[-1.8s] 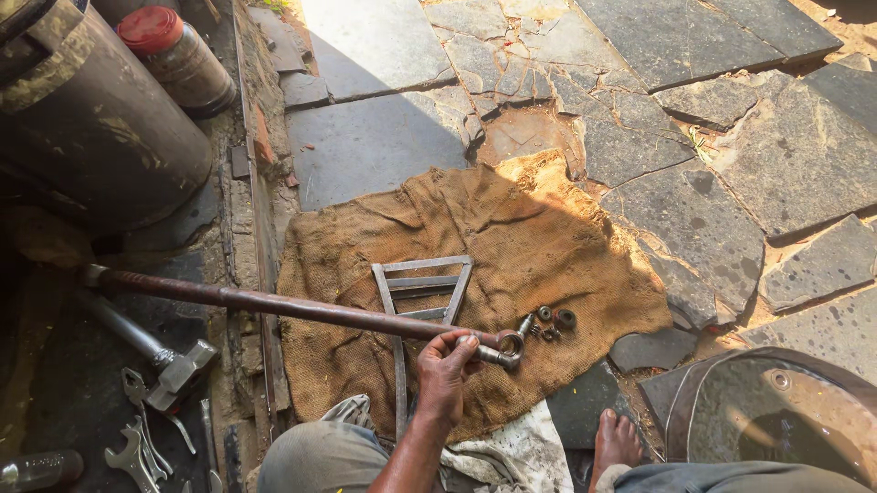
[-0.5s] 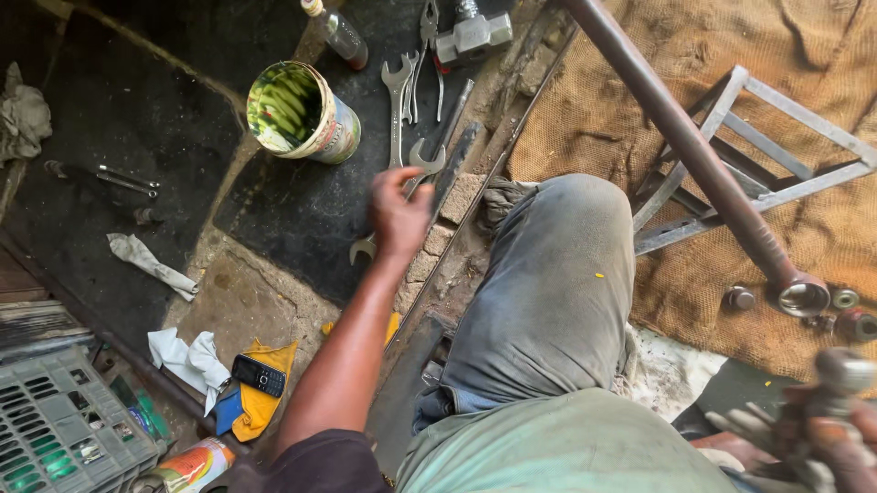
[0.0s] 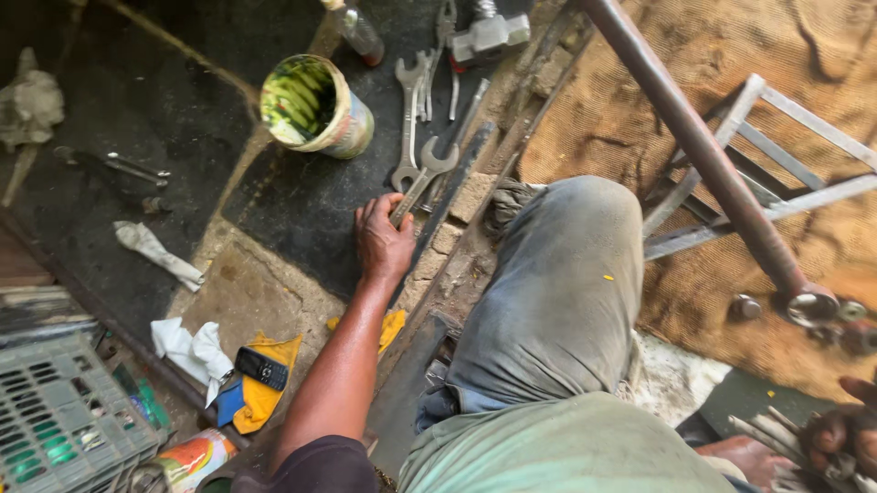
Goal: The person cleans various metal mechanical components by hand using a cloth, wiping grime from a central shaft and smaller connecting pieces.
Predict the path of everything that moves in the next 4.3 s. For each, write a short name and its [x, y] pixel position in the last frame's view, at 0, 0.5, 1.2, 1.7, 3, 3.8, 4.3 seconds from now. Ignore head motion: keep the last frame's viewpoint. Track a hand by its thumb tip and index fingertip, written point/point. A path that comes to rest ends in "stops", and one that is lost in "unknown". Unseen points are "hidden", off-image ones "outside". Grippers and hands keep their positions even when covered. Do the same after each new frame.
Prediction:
steel ball stud: outside outside outside [857, 424] [816, 328] [858, 355] outside
small off-white wiping rag: [774, 438] [841, 444] [876, 478] [762, 447] [742, 362] [805, 399] hidden
left hand: [408, 218]/[398, 199] [416, 203]/[408, 183] [803, 227]/[806, 215] [791, 264]/[794, 255] [817, 329]/[827, 313] [814, 324]/[810, 315] [825, 290]/[816, 283]
right hand: [817, 372]/[817, 358] outside outside [799, 416]/[795, 420] [748, 345]/[752, 333] [796, 366]/[802, 352] unknown

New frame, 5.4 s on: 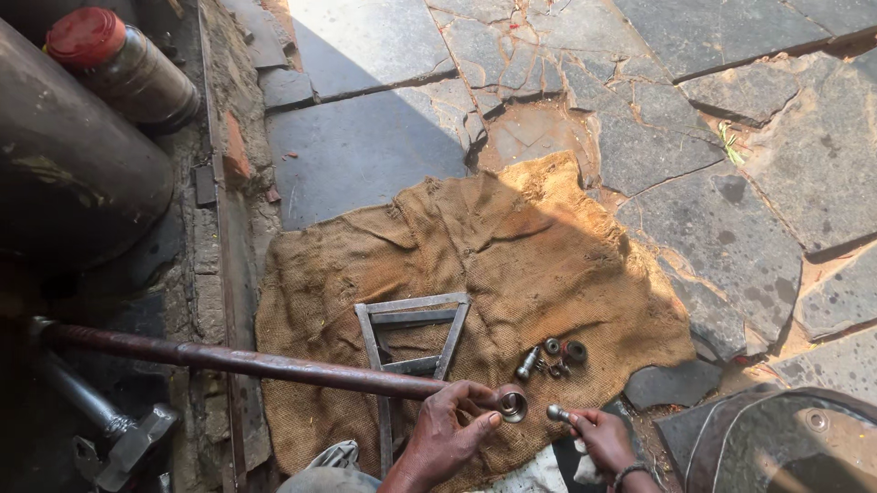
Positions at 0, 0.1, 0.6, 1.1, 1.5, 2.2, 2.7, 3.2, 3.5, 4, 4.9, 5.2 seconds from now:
steel ball stud: [563, 415] [570, 409] [554, 371] [546, 315] stops
steel ball stud: [528, 363] [528, 363] [528, 363] [528, 363] [528, 363] [552, 368] [567, 423] outside outside outside outside outside
small off-white wiping rag: [585, 463] [588, 460] [570, 422] [574, 362] [569, 381] [561, 422] outside outside outside outside outside outside
left hand: [499, 415]/[491, 395] [493, 412]/[491, 396] [489, 415]/[484, 399] [484, 417]/[479, 401] [486, 424]/[483, 405] [496, 424]/[496, 407] outside/[555, 462] outside [525, 468]/outside [537, 487]/[517, 478] [526, 481]/[523, 487] outside
right hand: [572, 412]/[566, 412] [578, 410]/[574, 412] [562, 380]/[559, 374] [567, 322]/[568, 309] [581, 351]/[580, 352] [558, 379]/[561, 373] [578, 442]/[564, 405] outside outside outside outside [591, 487]/outside

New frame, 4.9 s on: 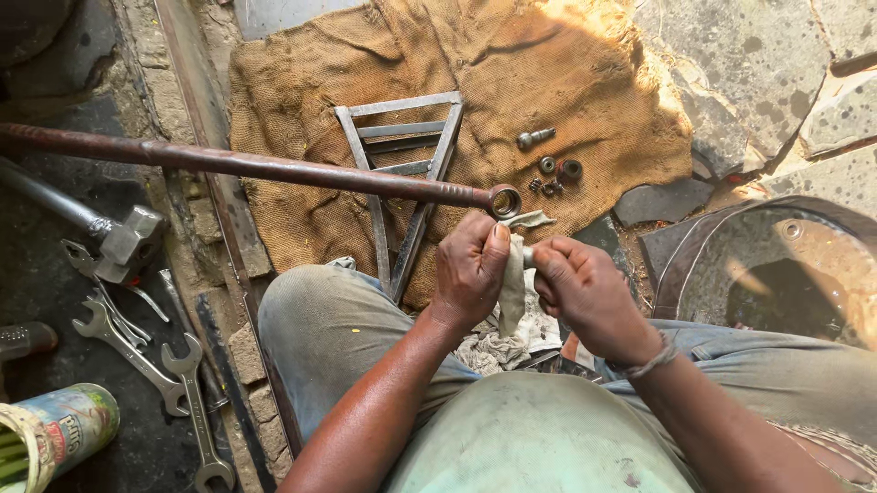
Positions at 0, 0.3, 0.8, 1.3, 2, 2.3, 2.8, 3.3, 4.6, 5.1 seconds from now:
steel ball stud: [528, 256] [542, 256] [527, 256] [524, 259] [531, 262] [526, 261] [529, 267] [530, 247] [544, 266] [532, 279]
small off-white wiping rag: [511, 281] [523, 260] [501, 288] [501, 281] [500, 285] [500, 286] [500, 285] [468, 244] [501, 238] [507, 274]
left hand: [505, 225]/[502, 235] [527, 250]/[518, 239] [506, 238]/[504, 247] [505, 240]/[507, 244] [507, 234]/[508, 244] [506, 236]/[504, 245] [508, 239]/[510, 245] [457, 204]/[467, 203] [541, 270]/[538, 256] [508, 241]/[518, 267]
right hand: [538, 252]/[531, 275] [563, 236]/[550, 268] [552, 241]/[521, 268] [545, 250]/[523, 278] [529, 284]/[543, 259] [544, 257]/[534, 271] [544, 261]/[534, 273] [559, 260]/[540, 261] [562, 256]/[556, 282] [540, 296]/[551, 278]

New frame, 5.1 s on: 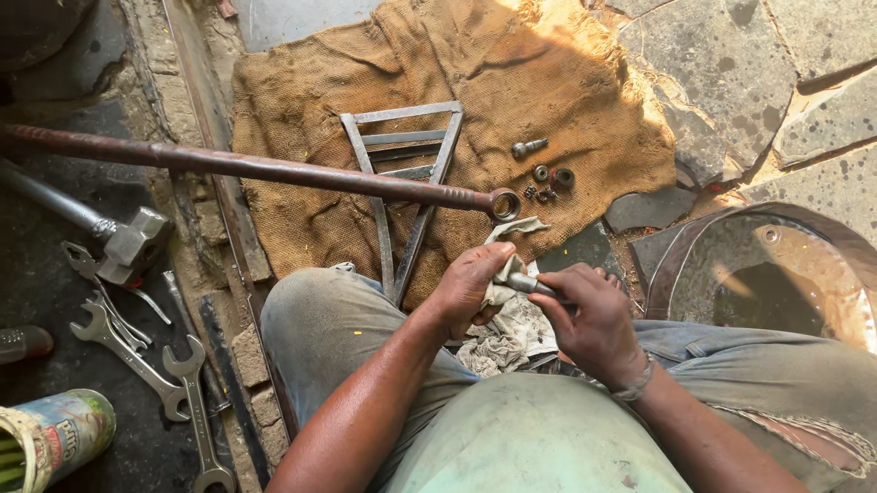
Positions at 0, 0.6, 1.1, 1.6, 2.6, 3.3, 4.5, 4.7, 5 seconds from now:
steel ball stud: [529, 285] [522, 278] [531, 280] [534, 294] [517, 287] [539, 270] [536, 265] [535, 270] [535, 281]
small off-white wiping rag: [504, 279] [498, 275] [500, 276] [538, 268] [501, 285] [506, 259] [486, 260] [491, 263] [482, 266]
left hand: [505, 247]/[514, 273] [501, 238]/[510, 262] [501, 236]/[511, 263] [529, 259]/[537, 234] [502, 234]/[512, 274] [523, 264]/[531, 242] [506, 257]/[515, 247] [504, 261]/[520, 244] [504, 268]/[516, 246]
right hand: [537, 301]/[548, 283] [530, 296]/[532, 288] [530, 297]/[543, 280] [546, 294]/[543, 315] [522, 304]/[526, 288] [565, 278]/[540, 301] [560, 274]/[546, 296] [555, 278]/[552, 311] [552, 296]/[551, 278]

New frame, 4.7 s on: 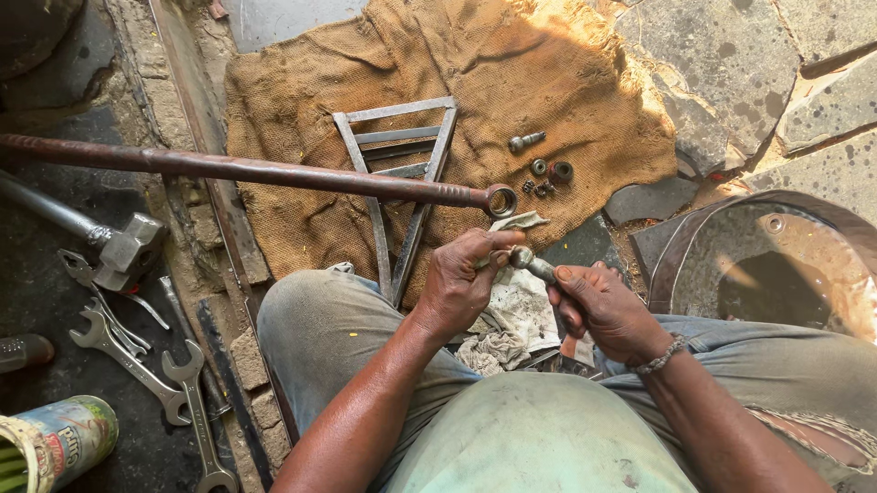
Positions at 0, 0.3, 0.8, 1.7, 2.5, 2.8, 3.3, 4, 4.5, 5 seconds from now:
steel ball stud: [536, 266] [536, 277] [531, 268] [518, 262] [505, 265] [500, 267] [497, 271] [529, 279] [523, 251] [521, 282]
small off-white wiping rag: [491, 259] [481, 263] [477, 254] [503, 254] [486, 243] [482, 238] [483, 244] [518, 275] [478, 240] [506, 264]
left hand: [503, 257]/[520, 239] [505, 264]/[516, 241] [497, 250]/[495, 251] [455, 220]/[513, 226] [504, 245]/[503, 218] [490, 239]/[493, 214] [493, 240]/[494, 211] [541, 300]/[528, 254] [492, 237]/[490, 230] [508, 246]/[504, 249]
right hand: [556, 273]/[554, 306] [553, 292]/[552, 273] [545, 291]/[539, 277] [546, 265]/[529, 300] [499, 282]/[522, 282] [513, 270]/[496, 294] [515, 276]/[503, 300] [537, 289]/[521, 256] [553, 260]/[546, 252] [532, 280]/[523, 292]

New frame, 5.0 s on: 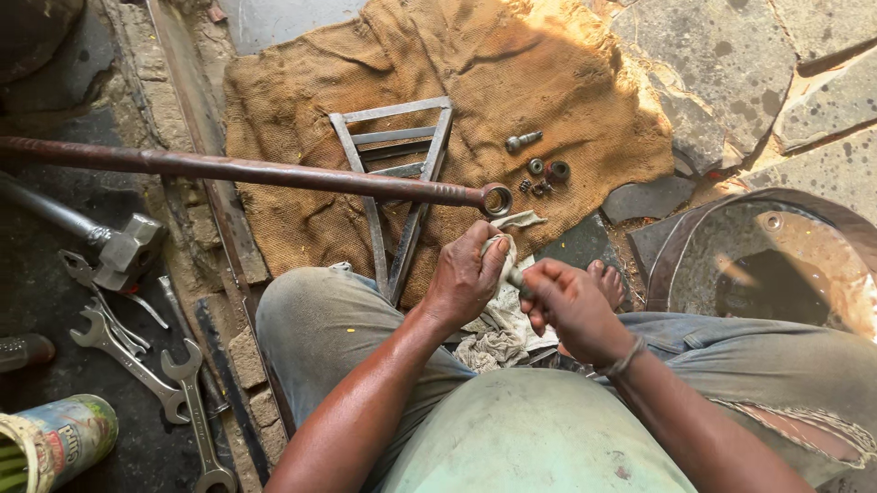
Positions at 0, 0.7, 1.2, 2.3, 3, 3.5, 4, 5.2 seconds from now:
steel ball stud: [517, 278] [518, 261] [523, 275] [552, 227] [550, 144] [546, 128] stops
small off-white wiping rag: [502, 260] [494, 271] [511, 274] [520, 251] [500, 271] [493, 239] [494, 195] [487, 249]
left hand: [503, 242]/[499, 245] [492, 236]/[501, 249] [515, 245]/[509, 253] [511, 230]/[524, 245] [508, 262]/[509, 268] [500, 233]/[508, 234] [495, 201]/[500, 203] [473, 221]/[500, 215]
right hand: [527, 275]/[519, 288] [519, 281]/[527, 258] [539, 275]/[527, 276] [545, 243]/[537, 236] [559, 151]/[570, 146] [552, 170]/[561, 159] [502, 220]/[476, 218] [501, 281]/[487, 255]

